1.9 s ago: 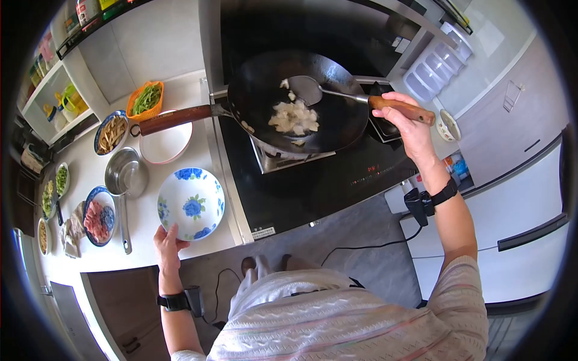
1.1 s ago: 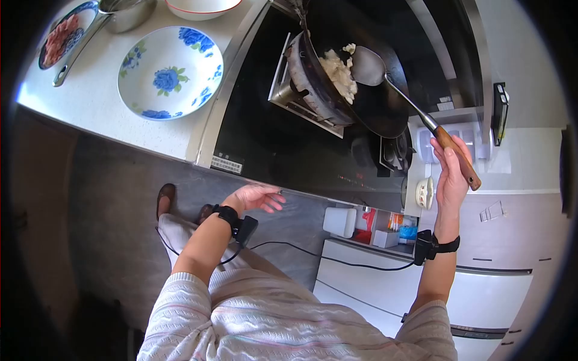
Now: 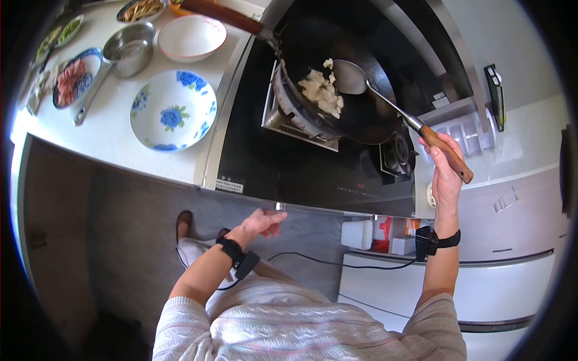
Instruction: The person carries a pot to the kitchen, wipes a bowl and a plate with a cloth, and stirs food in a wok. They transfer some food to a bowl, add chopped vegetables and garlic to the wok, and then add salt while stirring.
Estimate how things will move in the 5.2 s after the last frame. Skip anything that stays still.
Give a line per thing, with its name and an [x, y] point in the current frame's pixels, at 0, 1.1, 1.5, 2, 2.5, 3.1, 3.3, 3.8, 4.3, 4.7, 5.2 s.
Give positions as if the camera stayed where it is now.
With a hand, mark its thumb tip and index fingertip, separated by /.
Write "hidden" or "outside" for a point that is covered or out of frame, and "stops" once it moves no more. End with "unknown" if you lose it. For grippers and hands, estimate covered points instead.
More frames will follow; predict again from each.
metal spatula with wooden handle: [403, 114] [425, 120] [423, 114] [411, 124] [408, 130] [420, 131] [419, 134] [389, 124] [417, 111] [435, 107] [434, 102]
white bowl with blue flowers: [173, 111] [173, 111] [173, 111] [173, 112] [172, 113] [173, 114] [175, 112] [188, 81] [274, 42] [305, 41] [304, 45]
left hand: [284, 214]/[280, 218] [155, 153]/[161, 156] [151, 142]/[156, 144] [153, 137]/[158, 133] [154, 140]/[157, 130] [150, 141]/[156, 130] [149, 139]/[155, 128] [145, 103]/[160, 86] [247, 27]/[254, 38] [294, 25]/[296, 35] [295, 29]/[294, 38]
right hand: [435, 149]/[439, 133] [444, 143]/[446, 135] [446, 142]/[448, 134] [444, 157]/[443, 145] [434, 158]/[434, 151] [444, 155]/[444, 150] [451, 155]/[445, 150] [418, 148]/[413, 142] [455, 145]/[446, 136] [485, 145]/[472, 135] [491, 136]/[478, 127]

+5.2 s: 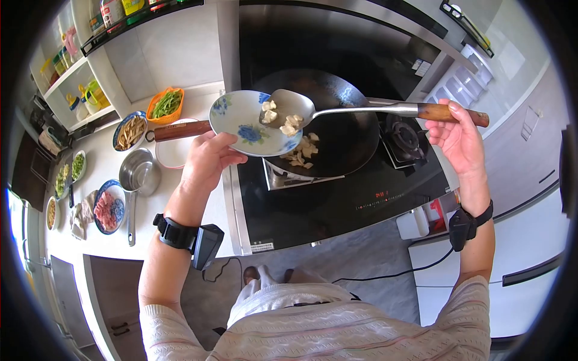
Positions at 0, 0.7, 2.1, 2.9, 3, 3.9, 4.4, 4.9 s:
metal spatula with wooden handle: [381, 109] [397, 116] [380, 101] [393, 120] [395, 125] [382, 98] [372, 109] [366, 105]
white bowl with blue flowers: [255, 125] [227, 117] [247, 122] [249, 114] [242, 113] [245, 124] [252, 126] [250, 123]
left hand: [231, 134]/[239, 134] [204, 132]/[212, 130] [222, 133]/[230, 133] [226, 127]/[233, 124] [216, 130]/[225, 126] [220, 138]/[229, 137] [231, 139]/[238, 136] [228, 137]/[235, 134]
right hand: [455, 105]/[439, 102] [460, 126]/[448, 117] [438, 107]/[426, 104] [432, 128]/[429, 119] [433, 130]/[429, 123] [447, 108]/[434, 102] [449, 108]/[432, 104] [435, 119]/[425, 105]

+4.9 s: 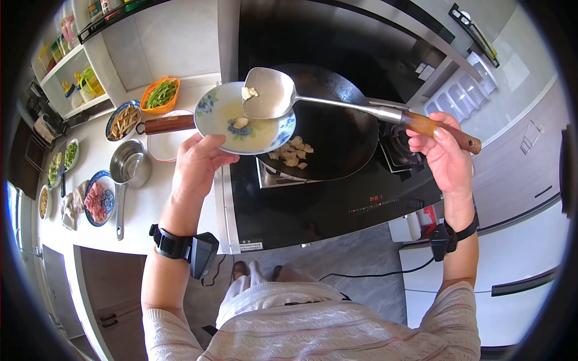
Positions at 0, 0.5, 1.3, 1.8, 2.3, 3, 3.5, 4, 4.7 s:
metal spatula with wooden handle: [368, 109] [355, 123] [403, 136] [405, 127] [355, 140] [387, 105] [407, 102] [384, 137] [374, 132]
white bowl with blue flowers: [244, 120] [246, 118] [242, 98] [226, 102] [219, 113] [260, 116] [257, 113] [201, 142] [216, 142]
left hand: [219, 134]/[227, 131] [221, 130]/[229, 127] [222, 112]/[226, 109] [199, 120]/[205, 115] [188, 135]/[195, 131] [235, 126]/[243, 124] [231, 127]/[240, 124] [166, 167]/[174, 158] [181, 164]/[190, 154]
right hand: [440, 130]/[431, 114] [429, 141]/[421, 126] [461, 159]/[457, 145] [445, 131]/[440, 124] [397, 149]/[391, 144] [455, 120]/[444, 111] [462, 147]/[461, 128] [434, 151]/[429, 139] [423, 147]/[416, 140]

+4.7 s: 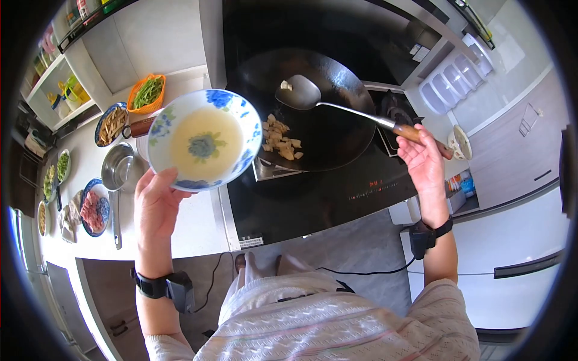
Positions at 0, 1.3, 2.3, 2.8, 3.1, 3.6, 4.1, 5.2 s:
metal spatula with wooden handle: [372, 117] [359, 140] [352, 101] [354, 96] [326, 91] [276, 93] [408, 111] [413, 125]
white bowl with blue flowers: [204, 140] [177, 203] [180, 212] stops
white bowl of chopped mixed vegetables: [42, 218] [42, 218] [42, 218] [42, 218] [45, 219] [41, 225] [76, 146] [271, 93]
left hand: [168, 167]/[178, 156] [149, 230]/[154, 212] [151, 238]/[158, 234] [48, 239]/[52, 237] [48, 229]/[51, 226] [50, 236]/[53, 228] [54, 190]/[58, 177] [254, 89]/[252, 92]
right hand: [425, 132]/[416, 125] [410, 165]/[408, 151] [405, 121]/[406, 108] [378, 102]/[385, 92] [348, 96]/[361, 86] [298, 101]/[307, 89] [448, 138]/[446, 127] [434, 171]/[441, 158]

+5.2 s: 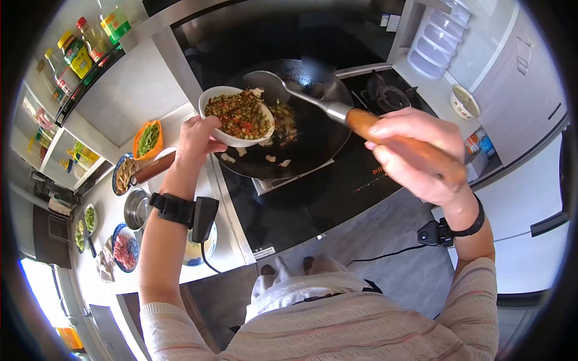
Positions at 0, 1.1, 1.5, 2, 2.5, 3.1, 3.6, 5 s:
metal spatula with wooden handle: [334, 110] [347, 96] [327, 126] [347, 97] [311, 114] [339, 115] [370, 140] [357, 108]
white bowl of chopped mixed vegetables: [237, 116] [216, 124] [192, 134] [205, 133] [238, 119] [225, 117] [213, 109] [224, 120]
left hand: [217, 119]/[220, 121] [186, 146]/[193, 138] [162, 164]/[168, 148] [171, 149]/[180, 143] [213, 121]/[217, 125] [196, 123]/[202, 125] [188, 124]/[194, 124] [200, 140]/[202, 132]
right hand: [382, 151]/[380, 135] [378, 113]/[375, 102] [373, 130]/[368, 119] [389, 118]/[385, 106] [362, 152]/[361, 134] [393, 156]/[387, 147] [428, 184]/[426, 177] [426, 148]/[425, 126]

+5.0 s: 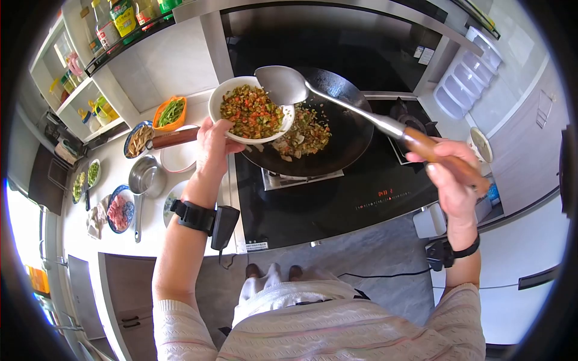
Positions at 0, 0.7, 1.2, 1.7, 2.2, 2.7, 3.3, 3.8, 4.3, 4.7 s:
metal spatula with wooden handle: [379, 121] [356, 139] [385, 166] [356, 126] [343, 119] [353, 113] [316, 101] [276, 105] [265, 105] [333, 104]
white bowl of chopped mixed vegetables: [252, 110] [254, 118] [235, 113] [196, 120] [101, 206] [92, 243] [98, 223] stops
black-handled cleaver with minced garlic: [85, 185] [85, 185] [85, 185] [85, 185] [85, 185] [85, 185] [85, 185] [83, 183] [76, 185] [84, 147]
left hand: [227, 121]/[230, 115] [233, 122]/[235, 121] [213, 131]/[218, 126] [170, 149]/[179, 136] [93, 236]/[96, 225] [92, 260]/[96, 258] [92, 235]/[95, 234] [93, 201]/[92, 204] [82, 201]/[81, 204] [80, 194]/[77, 180]
right hand: [433, 168]/[436, 148] [388, 191]/[389, 180] [424, 213]/[429, 204] [396, 147]/[394, 136] [392, 123]/[387, 109] [388, 110]/[389, 104] [335, 101]/[344, 92] [281, 107]/[291, 101] [276, 119]/[279, 106] [366, 127]/[370, 114]

